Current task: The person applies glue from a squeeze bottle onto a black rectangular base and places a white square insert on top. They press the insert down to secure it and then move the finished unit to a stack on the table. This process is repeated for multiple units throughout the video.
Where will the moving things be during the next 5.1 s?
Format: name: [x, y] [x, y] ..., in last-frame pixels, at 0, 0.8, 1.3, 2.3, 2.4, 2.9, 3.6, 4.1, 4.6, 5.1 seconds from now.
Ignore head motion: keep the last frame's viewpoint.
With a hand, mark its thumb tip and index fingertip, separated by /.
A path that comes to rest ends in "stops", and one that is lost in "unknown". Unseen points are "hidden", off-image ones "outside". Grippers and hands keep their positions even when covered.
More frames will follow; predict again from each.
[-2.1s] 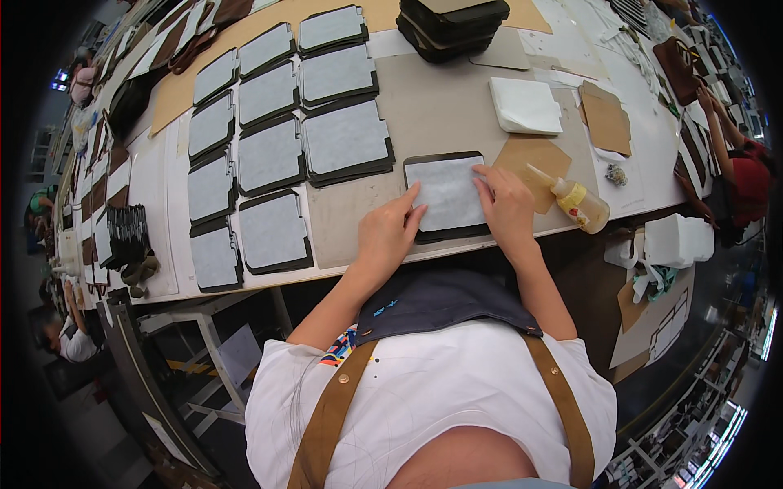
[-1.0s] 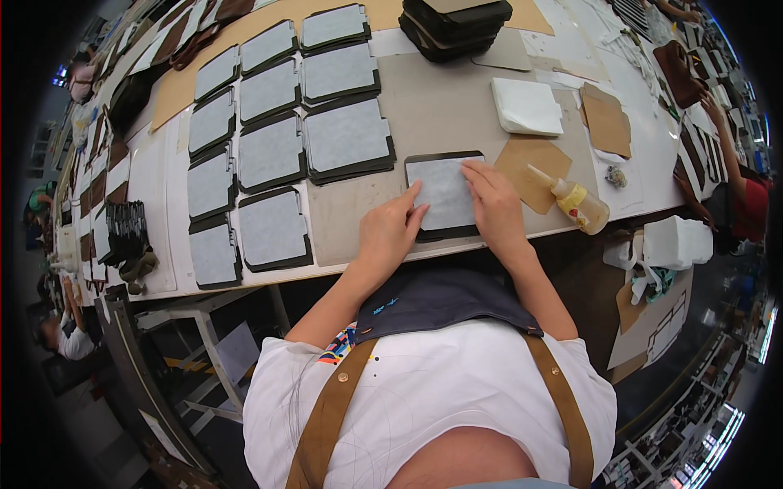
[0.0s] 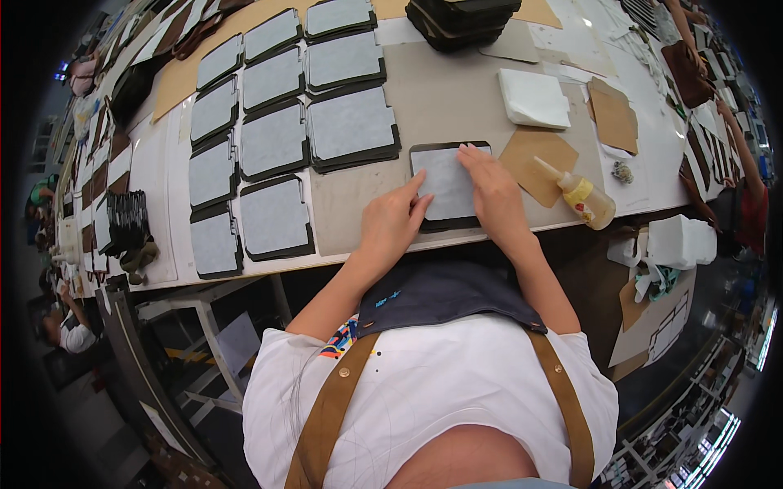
left hand: [428, 199]/[423, 174] [429, 199]/[423, 172] [414, 191]/[415, 170] [457, 207]/[458, 164] [479, 221]/[475, 166] [468, 253]/[470, 191] [433, 253]/[448, 214] [411, 227]/[421, 201] [400, 214]/[409, 199] [412, 192]/[408, 197]
right hand: [480, 180]/[464, 154] [468, 199]/[448, 173] [458, 208]/[438, 190] [488, 200]/[487, 167] [487, 205]/[494, 164] [474, 246]/[484, 196] [474, 243]/[466, 215] [488, 226]/[487, 221] [488, 223]/[487, 220] [478, 244]/[476, 238]

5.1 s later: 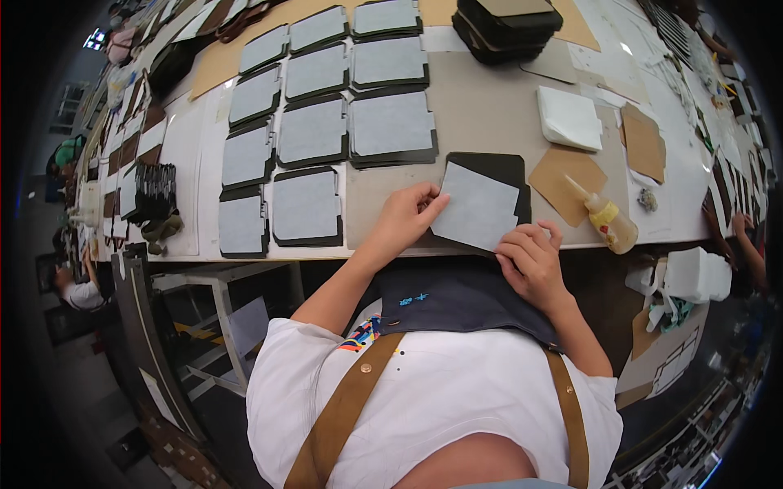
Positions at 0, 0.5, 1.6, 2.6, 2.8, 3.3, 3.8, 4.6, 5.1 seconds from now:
black rectangular base: [476, 209] [321, 153] [313, 132] stops
white square insert: [476, 208] [321, 153] [313, 131] stops
glue squeeze bottle with yellow band: [611, 225] [611, 225] [614, 221] [582, 203] [581, 203] [581, 203] [581, 204] [535, 198] [520, 171]
left hand: [445, 198]/[440, 202] [280, 160]/[283, 162] [327, 181]/[324, 179] [431, 220]/[423, 220] stops
right hand: [503, 256]/[502, 249] [550, 217]/[550, 206] [623, 231]/[635, 219] [583, 212]/[618, 197] [582, 211]/[616, 197] [580, 212]/[615, 197] [578, 213]/[614, 197] [525, 211]/[568, 182] [520, 189]/[554, 143]

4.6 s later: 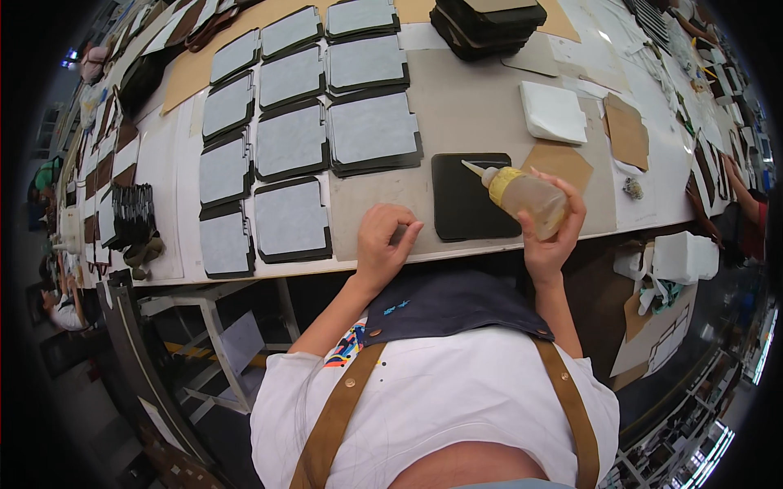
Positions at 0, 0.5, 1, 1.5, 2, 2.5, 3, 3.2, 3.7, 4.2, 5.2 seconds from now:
glue squeeze bottle with yellow band: [526, 198] [513, 172] [513, 155] [513, 183] [590, 166] [583, 157] [580, 163] [581, 171] [586, 181] [586, 196] [590, 257]
right hand: [516, 211]/[558, 180] [511, 190]/[543, 142] [517, 169]/[535, 116] [522, 196]/[527, 141] [624, 174]/[586, 141] [596, 158]/[607, 130] [588, 166]/[600, 132] [588, 177]/[599, 139] [593, 191]/[606, 147] [595, 206]/[605, 159] [603, 271]/[621, 243]

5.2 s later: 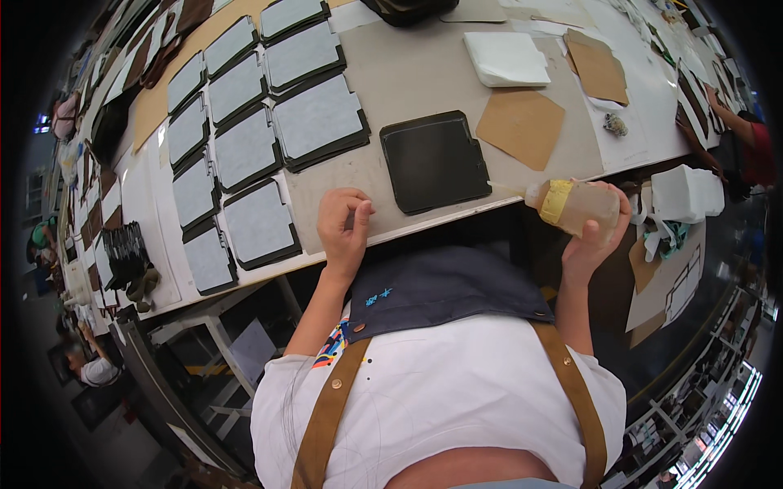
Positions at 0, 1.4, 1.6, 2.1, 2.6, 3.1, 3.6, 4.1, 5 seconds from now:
white square insert: hidden hidden hidden [503, 54] [497, 54] [560, 52] [425, 138] [428, 162] [434, 160]
glue squeeze bottle with yellow band: [576, 207] [486, 228] [581, 167] [584, 161] stops
left hand: [370, 200]/[365, 210] [358, 197]/[359, 209] [358, 196]/[358, 210] [356, 195]/[357, 208] [358, 196]/[359, 208] [417, 152]/[426, 109] [380, 127]/[408, 119] [386, 141]/[405, 127] [403, 177]/[400, 153]
right hand: [590, 220]/[610, 187] [506, 259]/[542, 199] [610, 191]/[598, 162] [530, 98]/[538, 78] [514, 53]/[516, 58] [545, 95]/[554, 92] [483, 135]/[485, 104] [467, 148]/[467, 147] [466, 148]/[475, 146]

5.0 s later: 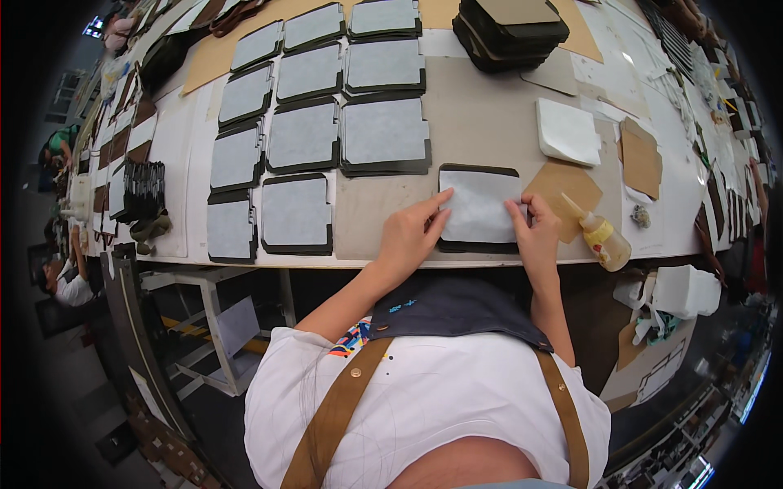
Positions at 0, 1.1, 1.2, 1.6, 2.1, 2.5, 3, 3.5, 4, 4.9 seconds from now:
left hand: [445, 213]/[449, 190] [446, 216]/[446, 192] [445, 217]/[446, 194] [444, 218]/[446, 192] [451, 216]/[445, 191] [448, 221]/[444, 190] [460, 247]/[465, 191] [455, 277]/[471, 221] [434, 241]/[434, 210] [439, 209]/[442, 208]
right hand: [508, 204]/[516, 204] [509, 207]/[512, 193] [509, 207]/[512, 194] [506, 217]/[512, 190] [502, 227]/[511, 194] [505, 231]/[512, 196] [502, 239]/[521, 193] [479, 279]/[494, 228] [487, 255]/[497, 235] [484, 265]/[485, 259]

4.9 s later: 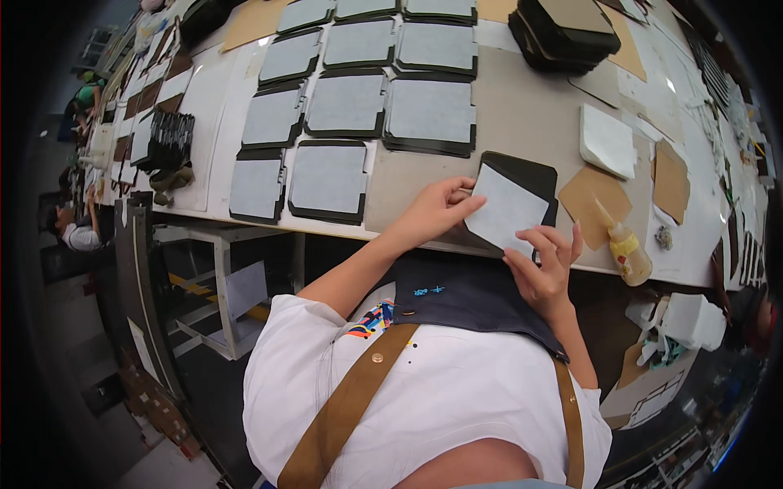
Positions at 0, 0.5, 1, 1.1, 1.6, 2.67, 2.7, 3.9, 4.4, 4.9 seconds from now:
black rectangular base: [507, 214] [366, 100] [314, 11] [316, 12] [307, 12] stops
white square insert: [507, 213] [365, 101] [314, 11] [316, 12] [307, 10] stops
glue squeeze bottle with yellow band: [628, 253] [628, 253] [628, 253] [628, 253] [628, 253] [643, 249] [644, 249] [654, 282] [688, 322] [635, 254]
brown cardboard piece: [595, 205] [595, 205] [595, 205] [595, 205] [595, 205] [606, 190] [610, 189] [606, 215] stops
left hand: [476, 195]/[477, 196] [326, 86]/[327, 84] [286, 10]/[287, 11] [287, 10]/[288, 11] outside outside outside [572, 257]/[585, 228] [575, 254]/[587, 228] [481, 196]/[482, 162]
right hand: [512, 258]/[514, 252] [551, 223]/[554, 214] [556, 221]/[560, 212] [556, 224]/[559, 215] [557, 226]/[563, 214] [645, 252]/[656, 246] [649, 255]/[660, 248] [658, 290]/[670, 294] [686, 342]/[692, 338] [633, 257]/[657, 250]

